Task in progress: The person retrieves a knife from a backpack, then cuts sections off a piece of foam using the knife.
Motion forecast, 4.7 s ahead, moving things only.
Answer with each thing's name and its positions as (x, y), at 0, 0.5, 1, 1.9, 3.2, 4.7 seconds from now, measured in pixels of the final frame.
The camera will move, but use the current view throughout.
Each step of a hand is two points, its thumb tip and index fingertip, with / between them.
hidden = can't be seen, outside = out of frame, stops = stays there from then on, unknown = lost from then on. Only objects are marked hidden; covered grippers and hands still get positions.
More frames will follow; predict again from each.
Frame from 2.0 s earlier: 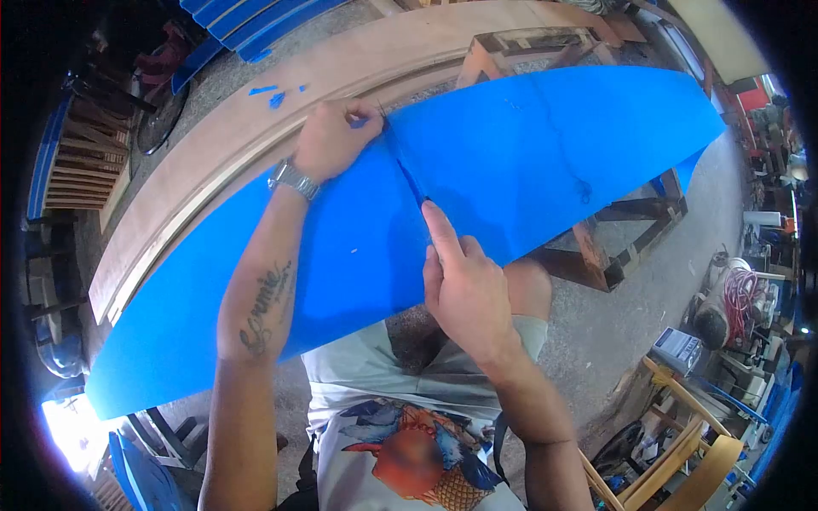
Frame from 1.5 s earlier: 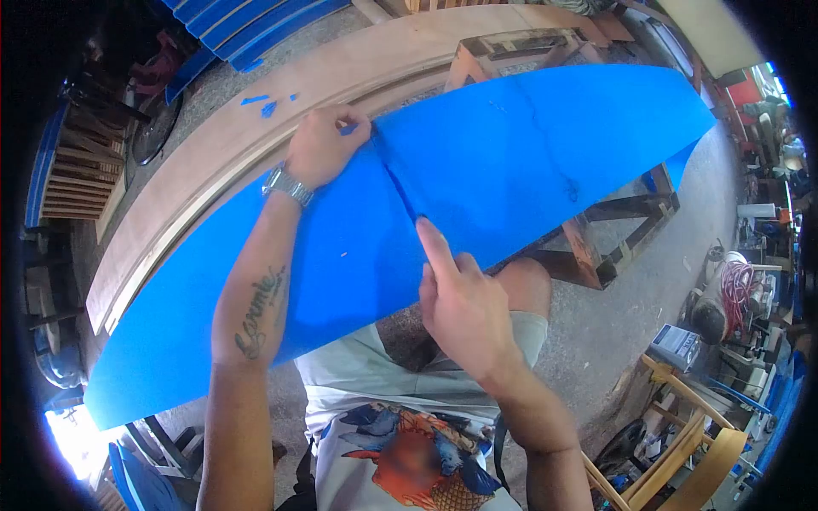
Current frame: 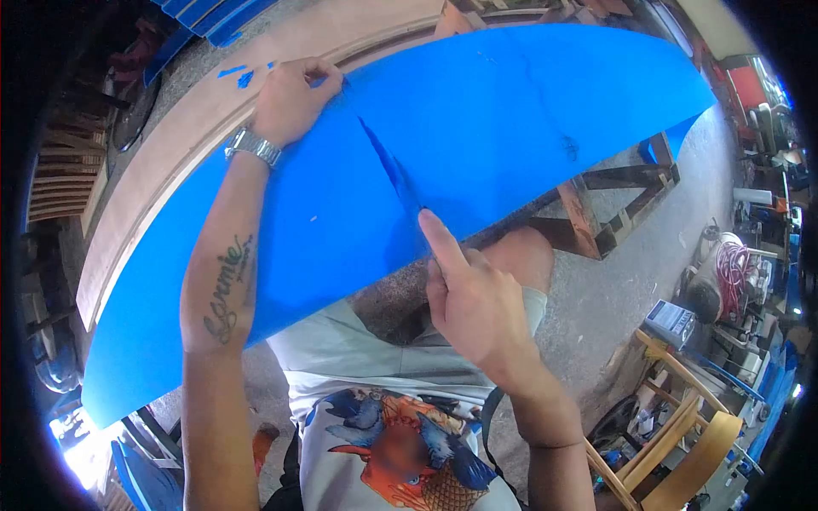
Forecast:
long-bladed knife: (413, 202) (447, 267) (490, 355) (388, 161) (460, 5) (575, 181)
long blue foam sheet: (486, 134) (482, 132) (487, 131) (490, 124) (561, 110) (509, 130)
left hand: (338, 79)/(334, 76) (337, 79)/(330, 75) (339, 79)/(333, 75) (338, 84)/(335, 77) (348, 89)/(349, 79) (372, 73)/(357, 75)
right hand: (440, 273)/(432, 214) (463, 332)/(457, 280) (497, 406)/(496, 363) (409, 205)/(404, 153) (477, 84)/(497, 49) (476, 204)/(503, 206)

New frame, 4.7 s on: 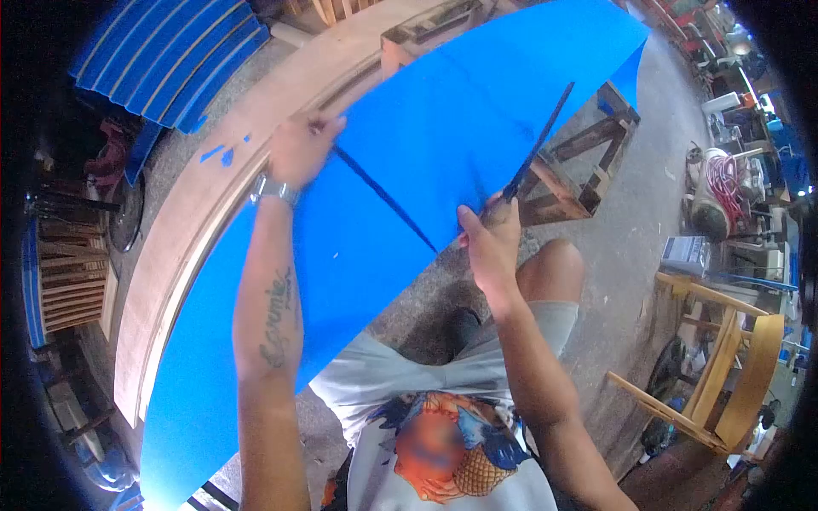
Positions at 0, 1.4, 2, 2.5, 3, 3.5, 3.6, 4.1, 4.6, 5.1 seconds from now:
long-bladed knife: (530, 156) (569, 310) (559, 296) stops
long blue foam sheet: (467, 134) (496, 108) (522, 78) (477, 99) (501, 76) (488, 91) (487, 91) (476, 91) (484, 102) (449, 119)
left hand: (341, 123)/(329, 128) (378, 131)/(372, 99) (423, 106)/(386, 70) (415, 107)/(364, 80) (367, 83)/(361, 89) (366, 85)/(354, 87) (412, 87)/(391, 66) (315, 119)/(309, 125) (403, 157)/(371, 107) (431, 235)/(430, 168)
right hand: (460, 204)/(484, 199) (552, 311)/(554, 320) (648, 60)/(642, 71) (616, 30)/(617, 37) unknown

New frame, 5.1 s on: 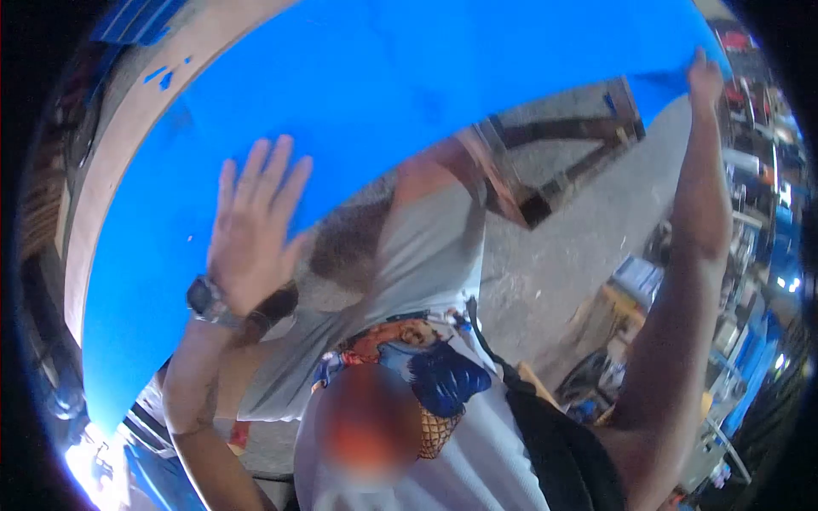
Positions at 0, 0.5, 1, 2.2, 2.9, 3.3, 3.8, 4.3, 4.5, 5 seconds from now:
long blue foam sheet: (415, 64) (410, 32) hidden (491, 30) (445, 54) (449, 99) stops
thin black thread: (410, 69) (410, 69) (410, 69) (410, 69) (410, 69) (410, 69) (403, 56) (396, 43) (394, 38) hidden
left hand: (298, 235)/(304, 156) (318, 220)/(325, 137) unknown

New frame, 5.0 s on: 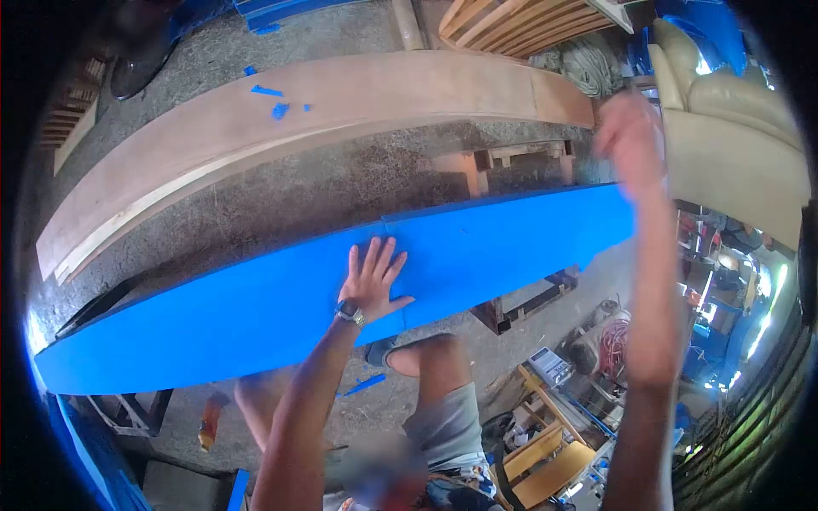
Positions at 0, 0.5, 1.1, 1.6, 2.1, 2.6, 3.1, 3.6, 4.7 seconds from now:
long blue foam sheet: (486, 253) (486, 253) (486, 253) (479, 264) (488, 262) (488, 262) (488, 262) (545, 235) (556, 220)
left hand: (411, 300)/(401, 252) (411, 251)/(391, 208) (393, 235)/(379, 204) (369, 244)/(371, 227) (380, 234)/(373, 216) (386, 238)/(374, 207) (389, 246)/(385, 212) (573, 215)/(568, 181) (605, 208)/(590, 183)
right hand: (619, 133)/(610, 121) (507, 211)/(510, 182) (484, 215)/(488, 196) (404, 224)/(398, 215) (396, 225)/(387, 215) (414, 214)/(409, 181) (398, 232)/(395, 211) (622, 221)/(625, 230) (623, 232)/(613, 235)

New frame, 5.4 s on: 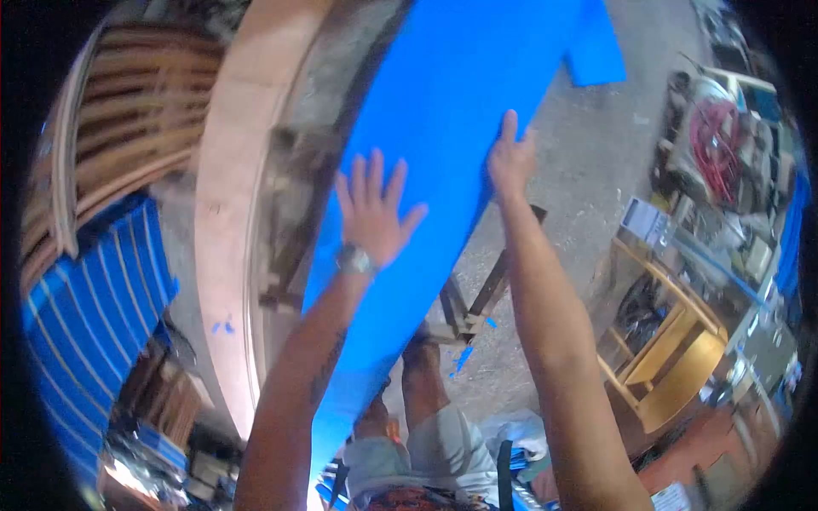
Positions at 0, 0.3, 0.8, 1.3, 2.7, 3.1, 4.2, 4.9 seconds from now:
long-bladed knife: hidden hidden hidden hidden (486, 318) (486, 318) (481, 398) (500, 490)
long blue foam sheet: (428, 166) (447, 98) stops
left hand: (419, 211)/(393, 166) (385, 412)/(359, 391) (358, 448)/(370, 439) (327, 442)/(342, 423) (342, 449)/(321, 440) (363, 419)/(331, 416) (349, 369)/(319, 362) outside
right hand: (506, 116)/(514, 118) (433, 280)/(476, 256) (389, 372)/(402, 353) (285, 416)/(266, 386) (493, 456)/(512, 442) (487, 424)/(495, 417) (476, 404)/(484, 397) (494, 499)/(500, 491)

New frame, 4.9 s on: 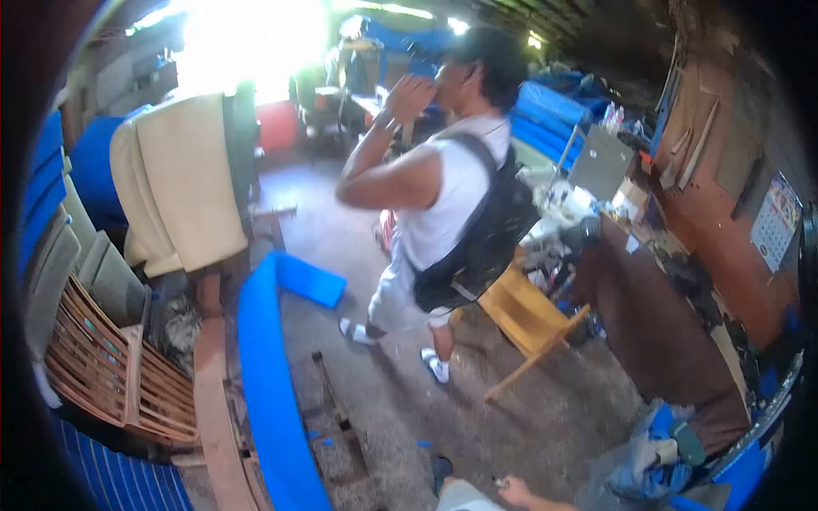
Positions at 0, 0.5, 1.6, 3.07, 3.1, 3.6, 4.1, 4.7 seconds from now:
long-bladed knife: (498, 483) (510, 390) (283, 278) (290, 312) (291, 313) (305, 319) (305, 310) hidden
long blue foam sheet: (266, 377) (266, 377) (266, 377) (266, 377) (266, 377) (266, 377) (265, 324) (259, 325)
left hand: (455, 494)/(466, 485) (487, 295)/(486, 284) (268, 332)/(252, 340) (279, 338)/(269, 328) (279, 338)/(269, 328) (239, 331)/(230, 332) (244, 321)/(244, 331) (245, 341)/(246, 347)
right hand: (498, 490)/(503, 483) (513, 397)/(515, 389) (291, 274)/(290, 273) (293, 313)/(290, 308) (295, 314)/(292, 309) (314, 319)/(310, 312) (313, 314)/(309, 309) (255, 347)/(247, 342)

